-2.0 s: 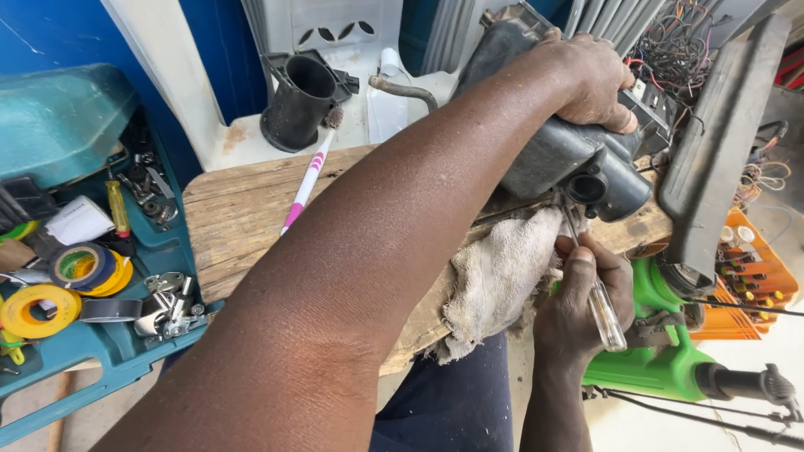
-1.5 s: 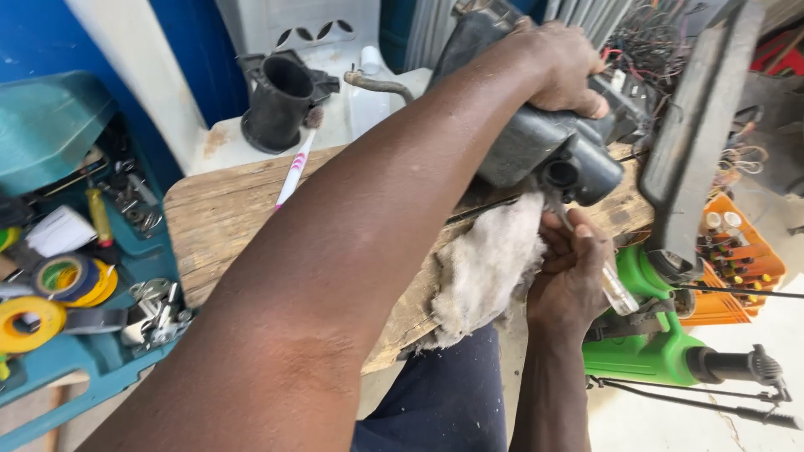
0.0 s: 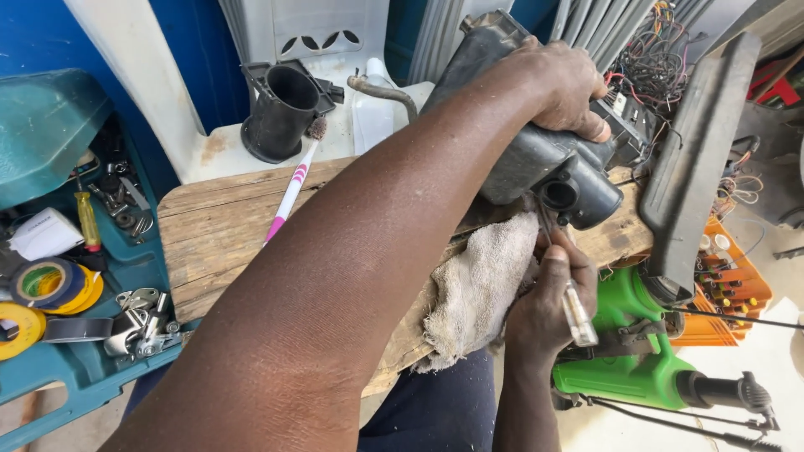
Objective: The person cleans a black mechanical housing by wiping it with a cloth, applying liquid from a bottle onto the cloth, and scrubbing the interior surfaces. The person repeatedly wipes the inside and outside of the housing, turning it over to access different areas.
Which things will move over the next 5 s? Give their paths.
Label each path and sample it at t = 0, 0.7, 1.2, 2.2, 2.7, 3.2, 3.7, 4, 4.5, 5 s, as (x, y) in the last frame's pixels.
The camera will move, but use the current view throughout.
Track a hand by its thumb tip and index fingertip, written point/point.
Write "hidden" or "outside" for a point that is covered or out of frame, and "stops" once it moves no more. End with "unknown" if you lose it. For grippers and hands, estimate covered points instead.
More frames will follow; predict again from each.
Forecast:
black plastic air filter housing: (530, 132) (527, 136) (571, 142) (540, 160) (499, 140) (505, 127) (530, 132) (530, 132) (543, 127) (557, 151)
frayed off-white cloth: (480, 286) (478, 293) (485, 308) (555, 320) (514, 234) (506, 240) (543, 288) (499, 271) (519, 285) (470, 248)
clear-handled screwdriver: (565, 282) (579, 300) (568, 308) (666, 357) (541, 195) (529, 241) (503, 330) (598, 342) (676, 164) (635, 176)
left hand: (614, 142)/(605, 92) (613, 143)/(600, 87) (505, 221)/(606, 159) (601, 168)/(641, 110) (610, 102)/(602, 111) (609, 107)/(605, 100) (495, 229)/(495, 232) (487, 191)/(495, 191) (531, 205)/(505, 202) (437, 223)/(435, 188)
right hand: (559, 251)/(559, 236) (579, 285)/(571, 271) (533, 276)/(550, 272) (622, 310)/(661, 318) (549, 188)/(536, 187) (536, 230)/(531, 231) (478, 323)/(485, 304) (583, 302)/(575, 285) (593, 180)/(670, 107) (553, 181)/(628, 146)

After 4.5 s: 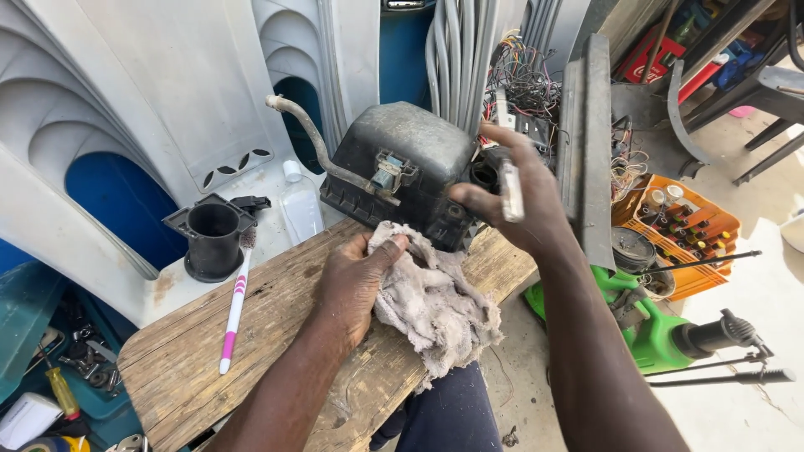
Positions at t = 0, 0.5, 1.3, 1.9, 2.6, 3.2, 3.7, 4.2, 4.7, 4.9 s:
black plastic air filter housing: (408, 169) (429, 183) (426, 182) (434, 181) (441, 184) (443, 193) stops
frayed off-white cloth: (430, 304) (373, 288) (378, 270) (403, 271) (400, 252) (403, 262) (434, 284) (427, 273) (439, 294) (445, 297)
clear-handled screwdriver: (507, 169) (485, 187) (458, 149) (469, 148) (471, 152) (477, 158) (478, 156) (489, 163) stops
left hand: (411, 237)/(401, 237) (339, 277)/(328, 249) (493, 291)/(432, 243) (491, 311)/(465, 279) (491, 286)/(413, 210) (454, 251)/(432, 222) (405, 184)/(391, 171) (451, 267)/(435, 240) (421, 235)/(404, 206) (426, 250)/(425, 245)
right hand: (451, 201)/(488, 128) (424, 211)/(475, 164) (408, 160)/(445, 136) (423, 162)/(455, 139) (412, 152)/(455, 128) (425, 165)/(466, 139) (423, 160)/(466, 137) (448, 156)/(475, 142) stops

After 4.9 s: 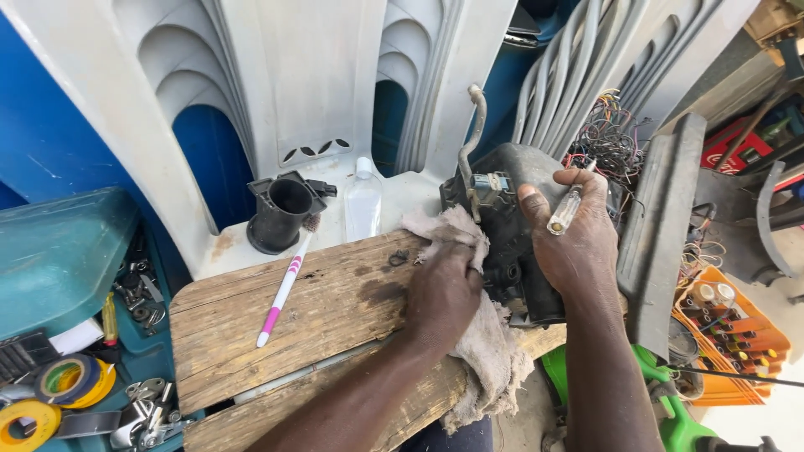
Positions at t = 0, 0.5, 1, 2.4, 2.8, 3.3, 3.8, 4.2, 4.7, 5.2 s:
black plastic air filter housing: (518, 226) (511, 225) (512, 225) (563, 253) (566, 252) (575, 234) (575, 234) (575, 237) (604, 288) (547, 272)
frayed off-white cloth: (480, 326) (475, 325) (475, 320) (526, 287) (515, 316) (527, 322) (517, 381) (537, 400) (512, 420) (527, 406)
clear-handled screwdriver: (569, 202) (558, 205) (560, 199) (616, 233) (623, 233) (721, 314) (598, 379) (655, 411) (628, 410) (631, 393)
left hand: (473, 275)/(472, 269) (474, 265)/(462, 227) (455, 211)/(450, 187) (593, 265)/(589, 221) (605, 232)/(593, 200) (546, 274)/(552, 252) (559, 378)/(567, 356) (604, 350)/(626, 279) (620, 240)/(626, 221) (499, 260)/(501, 228)
right hand: (525, 190)/(558, 182) (498, 197)/(552, 187) (500, 193)/(554, 180) (588, 215)/(592, 198) (589, 219)/(597, 196) (728, 264)/(696, 242) (568, 398)/(558, 363) (613, 393)/(612, 386) (593, 390)/(598, 379) (607, 381)/(590, 366)

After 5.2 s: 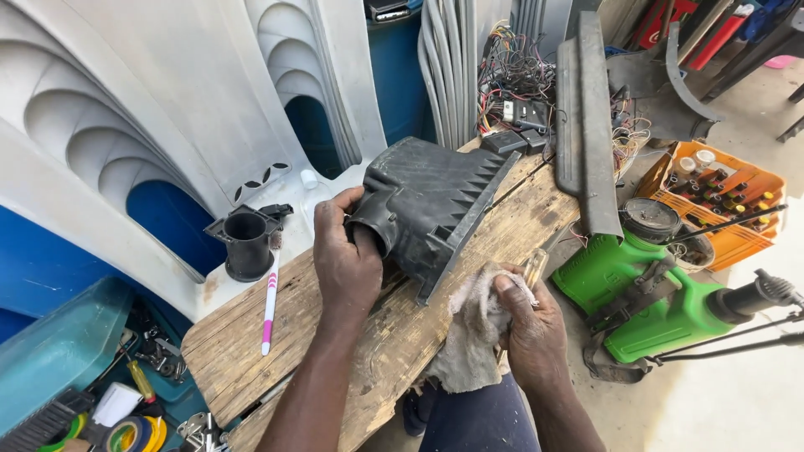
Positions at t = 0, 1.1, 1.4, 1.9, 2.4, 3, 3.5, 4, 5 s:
black plastic air filter housing: (427, 211) (403, 219) (396, 209) (409, 230) (415, 209) (418, 188) (411, 181) (444, 181) (446, 176)
frayed off-white cloth: (472, 329) (506, 317) (440, 326) (470, 296) (467, 293) (379, 309) (419, 327) (419, 327) (433, 329)
clear-handled screwdriver: (528, 282) (592, 290) (499, 300) (514, 241) (483, 215) (375, 286) (452, 255) (438, 260) (406, 270)
pink and white toothbrush: (270, 295) (270, 295) (270, 295) (270, 295) (270, 295) (270, 295) (270, 295) (270, 295) (294, 282)
left hand: (364, 218)/(358, 191) (326, 213)/(327, 203) (334, 219)/(329, 209) (333, 218)/(322, 208) (378, 216)/(334, 168) (355, 193)/(332, 185) (341, 184)/(321, 184) (391, 203)/(381, 186) (304, 305)/(287, 290)
right hand: (503, 280)/(494, 274) (546, 274)/(561, 254) (440, 310)/(455, 292) (459, 245)/(467, 233) (439, 218)/(450, 214) (364, 335)/(370, 310) (434, 263)/(430, 238) (444, 246)/(442, 231) (431, 288)/(425, 275)

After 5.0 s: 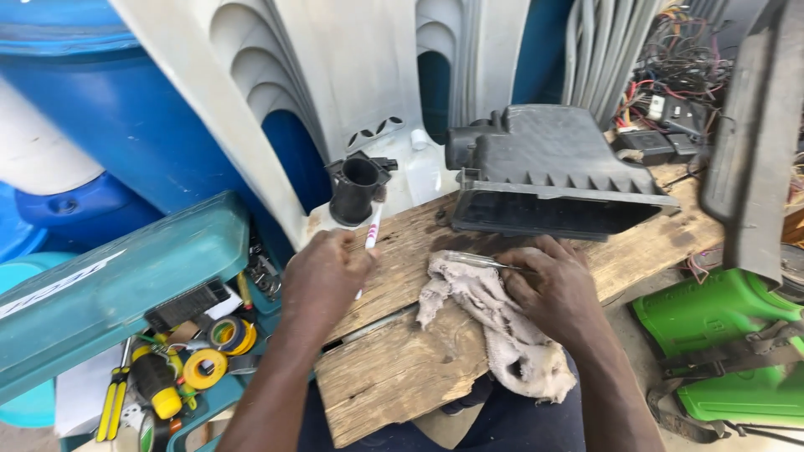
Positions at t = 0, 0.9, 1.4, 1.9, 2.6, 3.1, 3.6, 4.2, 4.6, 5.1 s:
frayed off-white cloth: (496, 320) (468, 289) (456, 310) (483, 322) (442, 294) (416, 311) (424, 308) (417, 308) (439, 317) (417, 304)
clear plastic bottle with white cap: (423, 168) (423, 168) (423, 168) (423, 168) (423, 168) (423, 168) (397, 140) (381, 122) (460, 92) (428, 285)
pink and white toothbrush: (372, 239) (361, 224) stops
left hand: (377, 263)/(363, 245) (440, 291)/(421, 278) (428, 277)/(417, 277) (427, 310)/(416, 283) (422, 270)/(431, 279) (349, 242)/(357, 260) (399, 260)/(375, 259) (400, 257)/(388, 285) (406, 257)/(383, 258) (394, 259)/(387, 242)
right hand: (505, 278)/(501, 263) (467, 301)/(475, 273) (468, 311)/(468, 274) (525, 268)/(529, 258) (467, 306)/(466, 278) (443, 260)/(440, 249) (412, 165)/(422, 137) (395, 148)/(412, 129) (488, 135)/(532, 79) (434, 286)/(440, 206)

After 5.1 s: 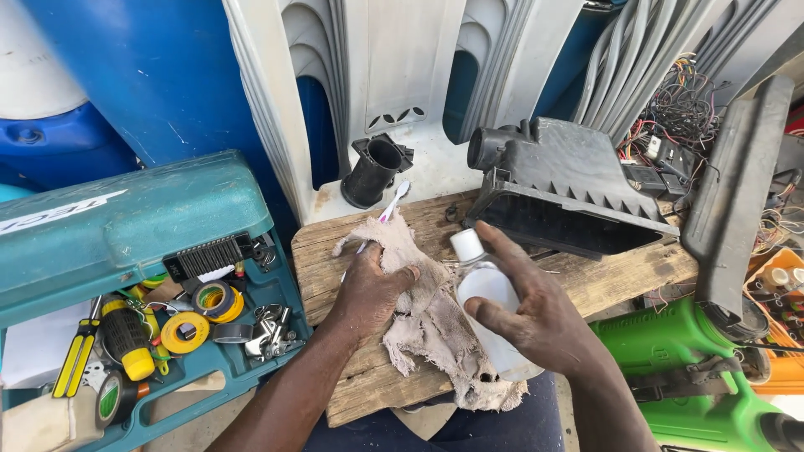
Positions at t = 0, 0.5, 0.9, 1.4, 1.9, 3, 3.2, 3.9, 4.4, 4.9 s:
frayed off-white cloth: (430, 314) (421, 313) (417, 314) (419, 312) (421, 306) (416, 306) stops
clear plastic bottle with white cap: (496, 308) (484, 315) (480, 311) (475, 305) (471, 287) (469, 267) (461, 266) (473, 261) (483, 281) (493, 285)
left hand: (418, 267)/(410, 248) (385, 232)/(378, 260) (382, 233)/(390, 259) (382, 226)/(395, 239) (387, 224)/(379, 256) (373, 222)/(362, 200) stops
right hand: (470, 304)/(481, 225) (438, 296)/(423, 232) (426, 303)/(411, 248) (422, 294)/(408, 243) (460, 315)/(478, 260) (469, 289)/(469, 250) (459, 288)/(458, 248) (471, 283)/(472, 241) (482, 306)/(483, 262) (495, 312)/(498, 267)

